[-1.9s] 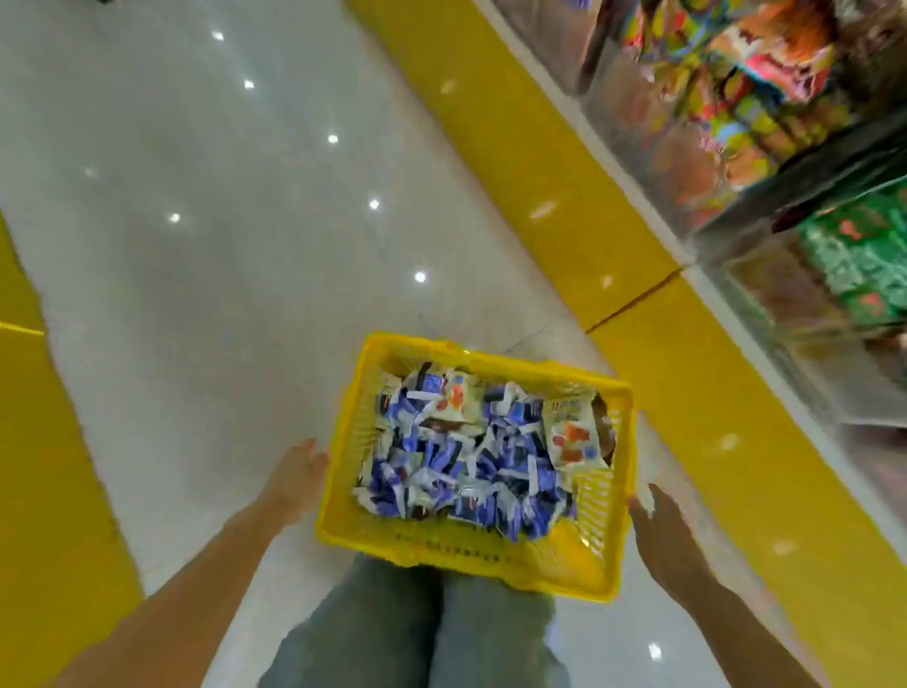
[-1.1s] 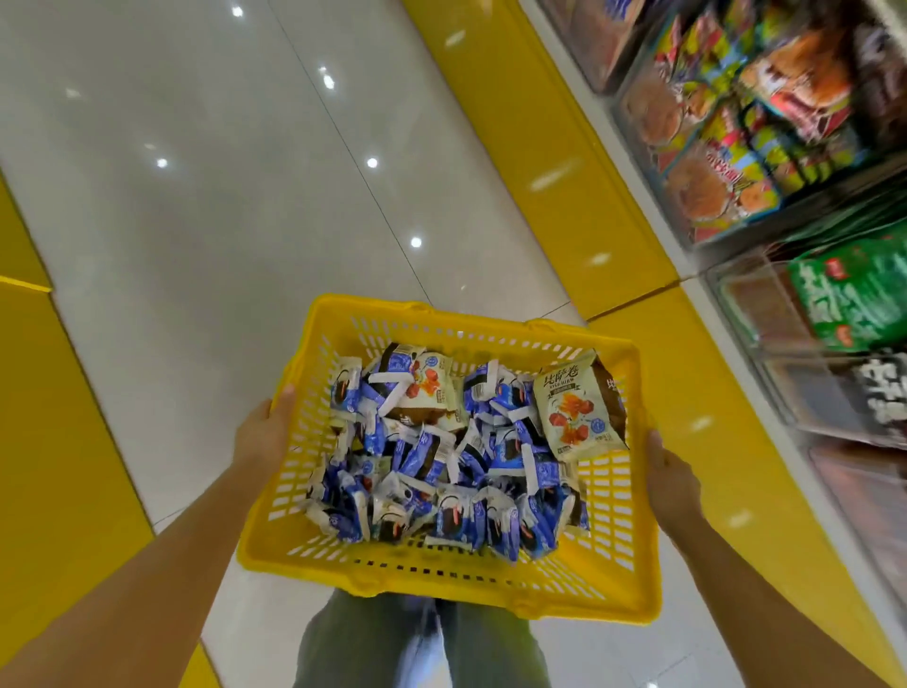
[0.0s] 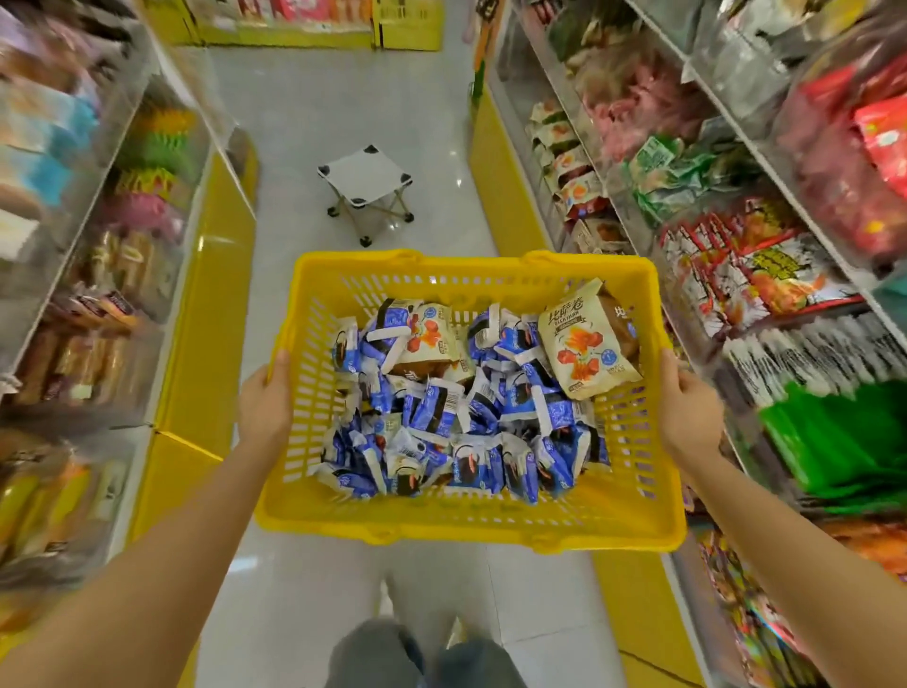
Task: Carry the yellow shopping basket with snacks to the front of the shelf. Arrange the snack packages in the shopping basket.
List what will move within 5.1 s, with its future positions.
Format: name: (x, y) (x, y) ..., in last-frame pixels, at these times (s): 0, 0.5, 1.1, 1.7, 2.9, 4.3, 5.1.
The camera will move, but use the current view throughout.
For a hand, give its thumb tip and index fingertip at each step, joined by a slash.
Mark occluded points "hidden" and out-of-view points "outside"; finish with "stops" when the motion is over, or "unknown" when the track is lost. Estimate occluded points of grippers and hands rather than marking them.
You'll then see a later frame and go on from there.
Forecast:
yellow shopping basket: (473, 400) (402, 231) (385, 74) (385, 14) (447, 25) (434, 132) (432, 143)
left hand: (283, 348)/(289, 390) (250, 192)/(264, 223) (270, 45)/(280, 72) outside/(305, 13) outside/(411, 10) (422, 103)/(417, 114) (417, 117)/(418, 112)
right hand: (665, 349)/(673, 402) (550, 188)/(549, 222) (498, 49)/(501, 75) outside/(480, 20) (514, 42)/(498, 58) (466, 159)/(458, 166) (457, 165)/(464, 172)

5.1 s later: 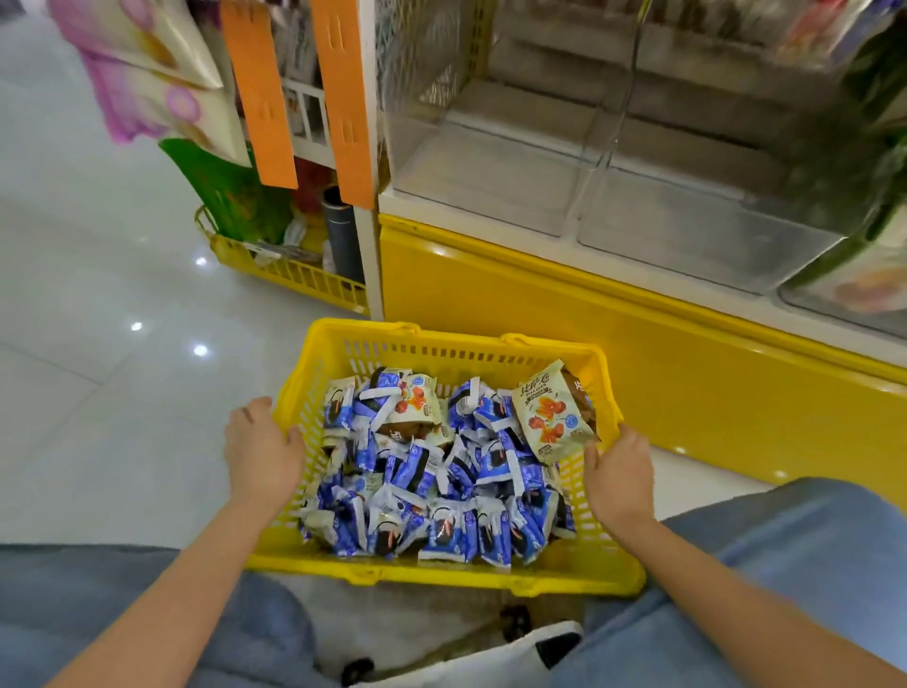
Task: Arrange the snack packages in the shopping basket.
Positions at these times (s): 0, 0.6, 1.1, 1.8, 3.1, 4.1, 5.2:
blue and white cookie packet: hidden hidden (382, 475) (318, 410) hidden hidden hidden
blue and white cookie packet: hidden (381, 387) (381, 387) (381, 387) (383, 385) (308, 393) (451, 478)
left hand: (286, 430)/(265, 411) (387, 533)/(389, 495) (386, 463)/(383, 460) (313, 408)/(308, 402) (282, 411)/(286, 420) (303, 383)/(300, 375) (455, 480)/(441, 461)
right hand: (592, 439)/(612, 432) (463, 513)/(463, 482) (432, 519)/(439, 494) (404, 479)/(414, 436) (381, 393)/(398, 377) (338, 381)/(330, 372) (486, 481)/(495, 446)

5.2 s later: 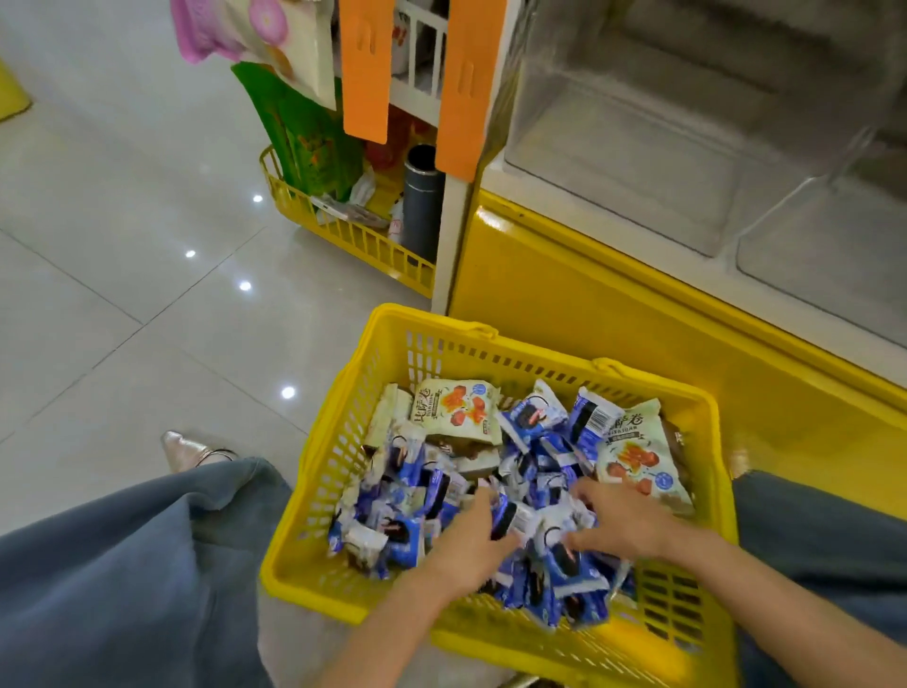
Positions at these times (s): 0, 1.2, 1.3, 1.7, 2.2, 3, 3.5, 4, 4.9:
blue and white cookie packet: hidden (433, 509) (448, 497) (423, 486) (409, 466) (346, 429) (460, 462) (581, 542) hidden
blue and white cookie packet: hidden hidden hidden hidden hidden (443, 495) (510, 517) (636, 576) hidden
left hand: (519, 527)/(501, 494) (315, 455)/(308, 424) (369, 463)/(362, 423) (436, 491)/(429, 477) (412, 463)/(410, 446) (347, 429)/(347, 414) (460, 467)/(451, 448) (563, 532)/(564, 502) (308, 436)/(302, 408)
right hand: (555, 534)/(565, 487) (438, 511)/(435, 481) (459, 497)/(448, 471) (435, 468)/(442, 437) (482, 513)/(489, 471) (430, 503)/(451, 454) (494, 513)/(528, 467) (617, 557)/(621, 501) (363, 500)/(376, 483)

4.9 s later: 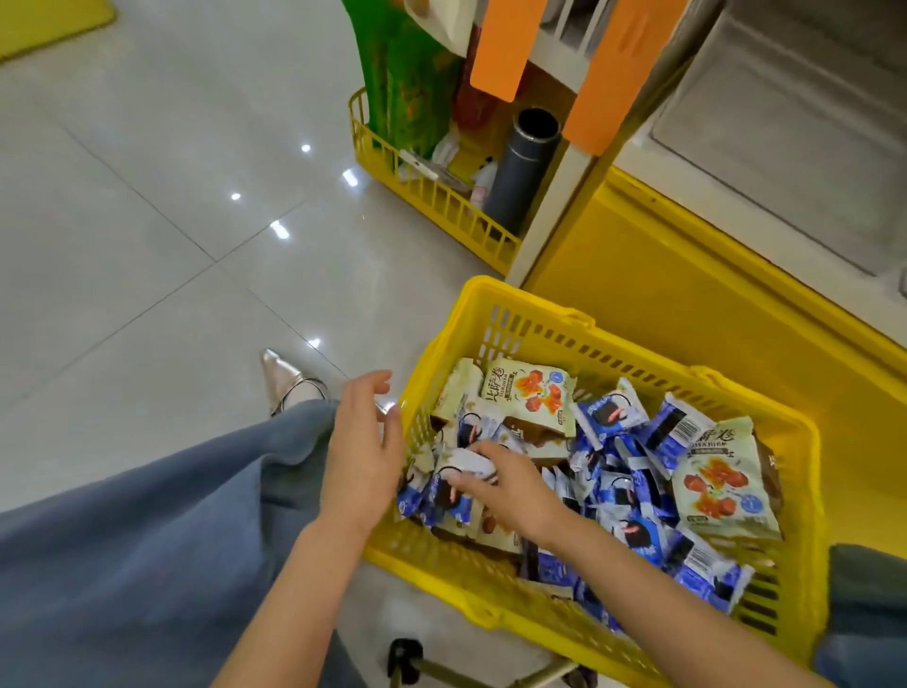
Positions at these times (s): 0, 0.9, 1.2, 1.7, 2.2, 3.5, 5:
blue and white cookie packet: (461, 478) (383, 377) (378, 368) hidden hidden hidden hidden
blue and white cookie packet: hidden (472, 424) (486, 456) (403, 375) (389, 373) (565, 471) hidden
blue and white cookie packet: hidden hidden hidden (484, 443) (482, 449) (645, 555) hidden
blue and white cookie packet: hidden hidden hidden hidden hidden (447, 499) (422, 468)
left hand: (400, 401)/(396, 372) (388, 370)/(381, 359) (376, 361)/(371, 349) (426, 379)/(411, 360) (408, 376)/(393, 360) (581, 486)/(554, 451) (409, 418)/(411, 449)
right hand: (442, 473)/(451, 456) (469, 421)/(483, 409) (490, 432)/(490, 434) (471, 342)/(468, 339) (479, 446)/(489, 436) (643, 506)/(642, 490) (402, 488)/(426, 450)

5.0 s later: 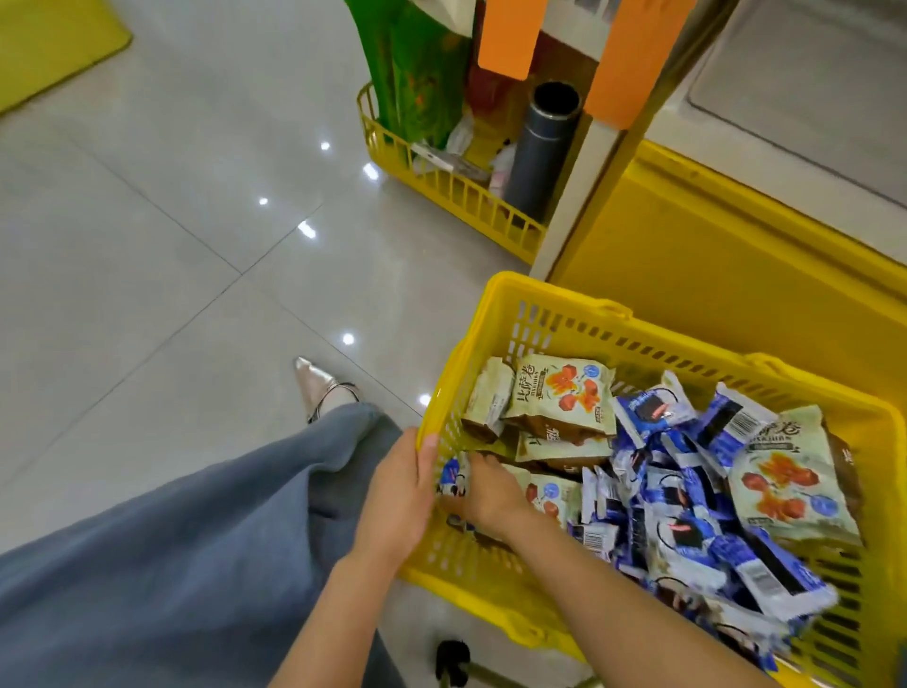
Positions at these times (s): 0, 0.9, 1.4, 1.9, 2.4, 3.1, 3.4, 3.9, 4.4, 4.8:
beige and brown snack bag: (792, 479) (792, 479) (792, 479) (806, 480) (772, 464) (799, 467) stops
blue and white cookie packet: (455, 475) (554, 516) (700, 575) hidden hidden hidden hidden hidden hidden hidden
blue and white cookie packet: (655, 409) (655, 409) (655, 409) (655, 409) (661, 425) (629, 461) (651, 444) (770, 639) hidden hidden
blue and white cookie packet: hidden hidden hidden hidden hidden (658, 454) (738, 450) (800, 629) (812, 625) (812, 625)
blue and white cookie packet: hidden hidden hidden hidden hidden hidden hidden hidden (703, 434) (663, 425)
left hand: (436, 430)/(441, 462) (522, 448)/(518, 436) (664, 562)/(659, 527) (704, 463)/(697, 429) (673, 454)/(645, 414) (640, 463)/(625, 436) (656, 446)/(632, 402) (792, 641)/(790, 603) (662, 490)/(632, 437) (660, 479)/(648, 444)
right hand: (436, 495)/(459, 454) (541, 463)/(539, 466) (735, 543)/(742, 542) (828, 480)/(851, 446) (781, 455)/(824, 421) (656, 462)/(673, 420) (760, 442)/(746, 421) (817, 603)/(816, 587) (710, 422)/(711, 400) (647, 439)/(658, 397)

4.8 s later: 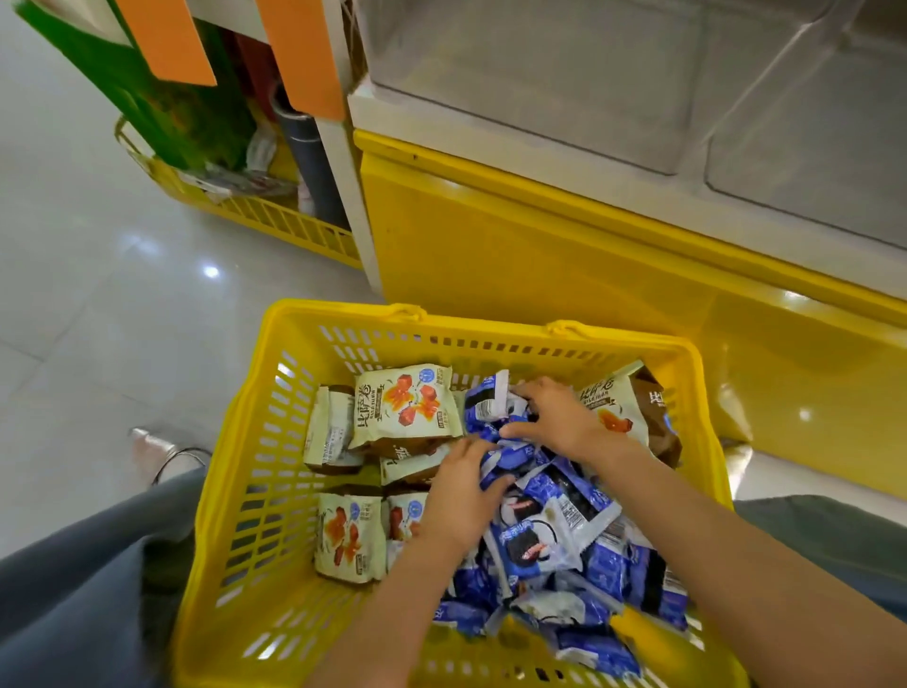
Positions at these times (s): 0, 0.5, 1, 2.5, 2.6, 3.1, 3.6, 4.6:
beige and brown snack bag: (407, 406) (407, 406) (407, 406) (407, 406) (407, 406) (407, 406) (407, 406) (375, 439)
blue and white cookie packet: (505, 461) (465, 439) (610, 609) hidden hidden hidden hidden hidden
blue and white cookie packet: (513, 409) (528, 414) (675, 618) hidden hidden hidden hidden hidden
blue and white cookie packet: hidden hidden (428, 596) (378, 488) (403, 481) (639, 559) hidden hidden
blue and white cookie packet: hidden hidden hidden (454, 493) (477, 481) (670, 581) hidden hidden
left hand: (512, 469)/(499, 433) (471, 438)/(441, 407) (615, 628)/(590, 538) (385, 473)/(375, 455) (408, 463)/(387, 433) (621, 574)/(629, 508) (391, 479)/(398, 438) (245, 472)/(217, 425)
right hand: (496, 429)/(507, 379) (528, 389)/(546, 392) (649, 585)/(655, 580) (450, 471)/(454, 472) (479, 456)/(479, 460) (684, 553)/(668, 574) (539, 502)/(537, 456) (413, 393)/(417, 400)

